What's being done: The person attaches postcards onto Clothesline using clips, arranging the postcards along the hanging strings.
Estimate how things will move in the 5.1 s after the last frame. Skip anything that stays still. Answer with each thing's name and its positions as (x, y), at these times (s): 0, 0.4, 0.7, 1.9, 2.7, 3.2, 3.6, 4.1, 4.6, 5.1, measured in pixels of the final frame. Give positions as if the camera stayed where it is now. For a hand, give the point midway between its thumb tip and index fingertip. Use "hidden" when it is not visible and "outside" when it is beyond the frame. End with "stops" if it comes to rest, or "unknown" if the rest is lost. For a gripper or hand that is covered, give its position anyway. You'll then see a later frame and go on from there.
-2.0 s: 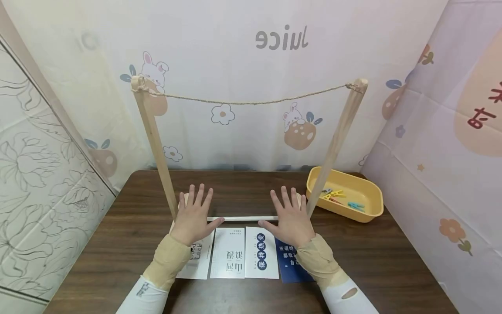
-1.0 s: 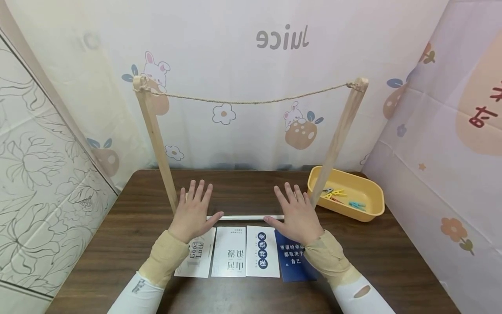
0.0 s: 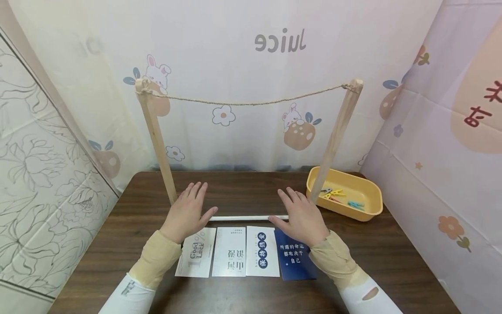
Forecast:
left hand: (217, 197) (215, 195) (213, 194) (200, 196) (181, 192) (175, 188) (170, 183) (172, 177) (174, 175) (174, 173)
right hand: (282, 205) (285, 205) (288, 205) (304, 209) (313, 213) (319, 212) (326, 208) (332, 206) (337, 206) (340, 204)

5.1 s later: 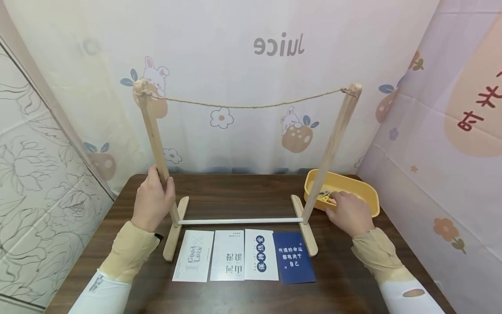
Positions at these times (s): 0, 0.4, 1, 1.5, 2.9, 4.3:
yellow plastic basket: (342, 194) (342, 194) (343, 194) (342, 194) (343, 196) (347, 208)

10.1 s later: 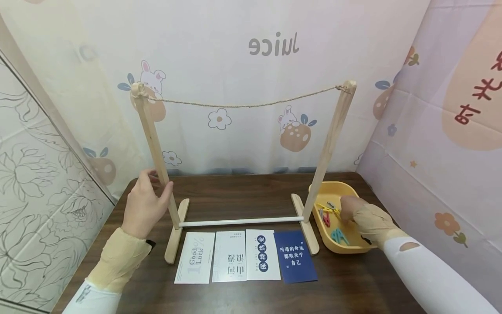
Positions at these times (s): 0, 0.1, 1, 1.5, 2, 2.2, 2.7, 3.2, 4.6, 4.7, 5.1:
yellow clothespin: (334, 209) (334, 209) (334, 209) (332, 207) (328, 209) (326, 210) (322, 211) (315, 215) (297, 216) stops
left hand: (169, 179) (167, 179) (171, 197) (180, 206) (187, 212) (190, 215) (198, 221) (202, 236) (201, 250) stops

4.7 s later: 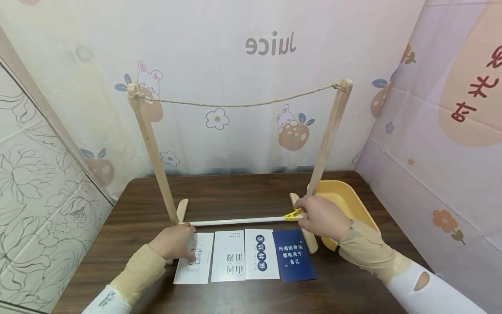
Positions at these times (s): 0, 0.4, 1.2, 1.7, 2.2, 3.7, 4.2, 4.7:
white Good Luck postcard: (195, 257) (193, 258) (193, 259) (193, 257) (194, 254) (200, 231) (202, 224) (203, 213)
yellow clothespin: (294, 215) (291, 216) (287, 216) (283, 213) (281, 209) (268, 198) (266, 191) (263, 184)
left hand: (200, 250) (200, 251) (199, 251) (199, 248) (199, 238) (200, 221) (202, 213) (200, 203)
right hand: (308, 216) (303, 218) (299, 217) (295, 216) (291, 212) (276, 201) (275, 193) (272, 186)

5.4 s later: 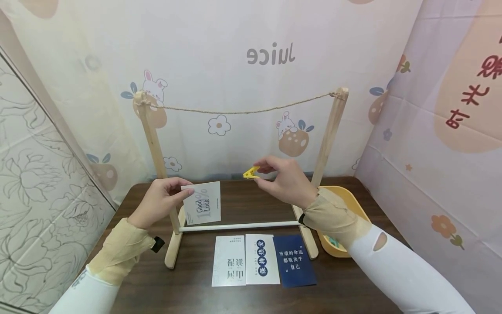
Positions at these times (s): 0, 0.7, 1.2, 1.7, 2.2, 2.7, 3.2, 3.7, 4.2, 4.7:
white Good Luck postcard: (202, 202) (199, 191) (197, 185) (195, 178) (194, 172) (190, 165) (183, 159) (177, 151) (173, 148) (170, 146)
yellow clothespin: (252, 173) (242, 156) (237, 147) (230, 137) (225, 127) (217, 117) (207, 110) (195, 105) (188, 105) (183, 104)
left hand: (200, 191) (196, 179) (194, 171) (192, 164) (190, 157) (185, 149) (178, 142) (172, 134) (166, 131) (164, 128)
right hand: (263, 174) (254, 157) (249, 147) (244, 137) (237, 127) (228, 118) (220, 109) (208, 104) (201, 105) (192, 99)

